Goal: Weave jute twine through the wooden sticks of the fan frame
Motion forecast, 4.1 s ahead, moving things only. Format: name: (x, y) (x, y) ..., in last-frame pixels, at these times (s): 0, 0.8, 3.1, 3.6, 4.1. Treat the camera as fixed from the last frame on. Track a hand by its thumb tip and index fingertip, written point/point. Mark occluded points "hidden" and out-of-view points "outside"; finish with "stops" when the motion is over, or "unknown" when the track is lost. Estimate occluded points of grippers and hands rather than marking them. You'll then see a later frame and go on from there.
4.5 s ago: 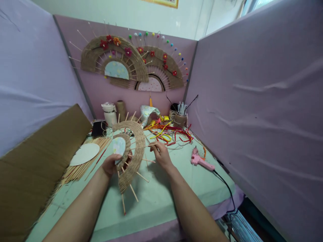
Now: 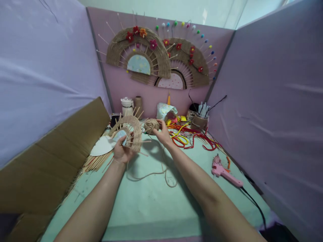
woven jute and stick fan frame: hidden (135, 133) (141, 137) (141, 136) (151, 148)
ball of jute twine: (151, 126) (153, 138) hidden hidden hidden
right hand: (152, 129)/(155, 120) (157, 140)/(161, 137) (157, 151)/(151, 141) (148, 156)/(146, 158) (162, 145)/(160, 136)

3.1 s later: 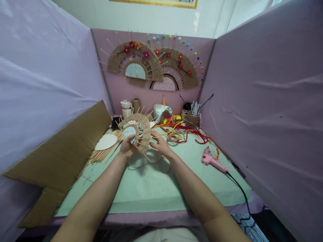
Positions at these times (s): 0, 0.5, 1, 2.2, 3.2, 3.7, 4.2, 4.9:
woven jute and stick fan frame: (137, 131) (137, 130) (145, 139) (141, 138) (139, 140) (142, 141) (145, 142) (140, 128)
loose strand of jute twine: (154, 163) (153, 162) (162, 160) (159, 159) (165, 158) (166, 161) (166, 162) (164, 158)
left hand: (135, 134)/(142, 131) (136, 132)/(144, 130) (139, 143)/(146, 145) (134, 134)/(144, 134) (131, 132)/(141, 136) unknown
right hand: (151, 143)/(146, 134) (143, 146)/(142, 148) (154, 136)/(153, 129) (159, 134)/(160, 135) (169, 129)/(169, 129) (163, 131)/(163, 132) (167, 130)/(169, 131) (167, 128)/(167, 130)

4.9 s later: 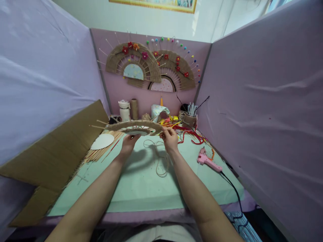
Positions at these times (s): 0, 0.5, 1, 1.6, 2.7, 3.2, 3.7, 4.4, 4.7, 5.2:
woven jute and stick fan frame: (136, 128) (131, 122) (125, 123) (123, 123) (119, 123) (115, 122) (118, 123) (119, 123) (124, 125) (134, 129)
loose strand of jute twine: (160, 157) (160, 157) (158, 154) (156, 150) (150, 146) (147, 145) (152, 143) (149, 144) (152, 145) (153, 146)
left hand: (140, 134)/(138, 135) (135, 131)/(131, 128) (125, 128)/(122, 125) (124, 127)/(120, 126) (120, 127)/(117, 125) (118, 126)/(114, 126) (120, 127)/(117, 126) (121, 127)/(118, 126) (124, 128)/(122, 126) (131, 131)/(132, 129)

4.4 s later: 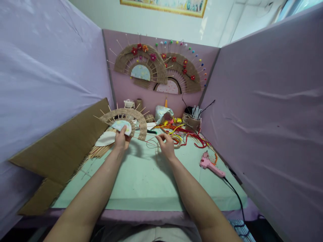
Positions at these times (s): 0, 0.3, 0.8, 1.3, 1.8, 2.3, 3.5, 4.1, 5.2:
woven jute and stick fan frame: (125, 121) (129, 123) (139, 128) (136, 128) (135, 130) (137, 134) (137, 134) (137, 135) (140, 138)
loose strand of jute twine: (153, 144) (156, 145) (157, 146) (158, 145) (157, 145) (157, 145) (158, 145) (159, 144) (161, 144)
left hand: (127, 126)/(123, 124) (129, 126)/(127, 124) (136, 130)/(137, 128) (133, 129)/(134, 127) (131, 129)/(132, 128) (131, 130)/(134, 130) (133, 131)/(133, 132) (132, 132)/(133, 132) (136, 135)/(138, 136)

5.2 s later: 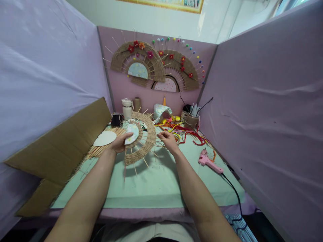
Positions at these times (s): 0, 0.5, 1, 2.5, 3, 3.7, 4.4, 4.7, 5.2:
woven jute and stick fan frame: (139, 136) (141, 136) (140, 136) (142, 140) (143, 145) (144, 140) (135, 120) (130, 119) (124, 117)
left hand: (134, 134)/(136, 135) (137, 131)/(138, 127) (135, 129)/(137, 126) (138, 134)/(140, 131) (139, 137)/(142, 135) (141, 136)/(148, 131) (140, 130)/(140, 129) (133, 126)/(133, 126) (126, 124)/(128, 125)
right hand: (158, 134)/(159, 137) (161, 132)/(161, 134) (168, 129)/(168, 131) (165, 129)/(165, 133) (170, 128)/(170, 131) (164, 130)/(165, 133) (163, 130)/(162, 134) (163, 130)/(160, 132) (164, 130)/(162, 130)

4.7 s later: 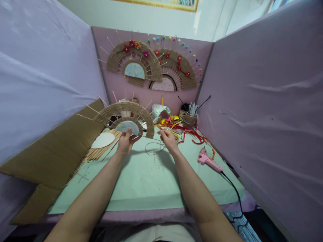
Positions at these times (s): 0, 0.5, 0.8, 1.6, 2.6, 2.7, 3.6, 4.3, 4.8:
woven jute and stick fan frame: (127, 120) (121, 119) (122, 119) (122, 119) (126, 122) (126, 122) (128, 125) (131, 127) (132, 128)
left hand: (131, 128)/(131, 127) (124, 125)/(125, 126) (123, 125)/(126, 126) (124, 126)/(125, 126) (127, 128)/(129, 126) stops
right hand: (161, 130)/(158, 133) (162, 130)/(160, 130) (162, 129)/(159, 130) (158, 133)/(156, 133) (153, 135)/(155, 138) (153, 135)/(156, 139) (153, 137)/(153, 140) (151, 137)/(155, 142) (154, 136)/(157, 139)

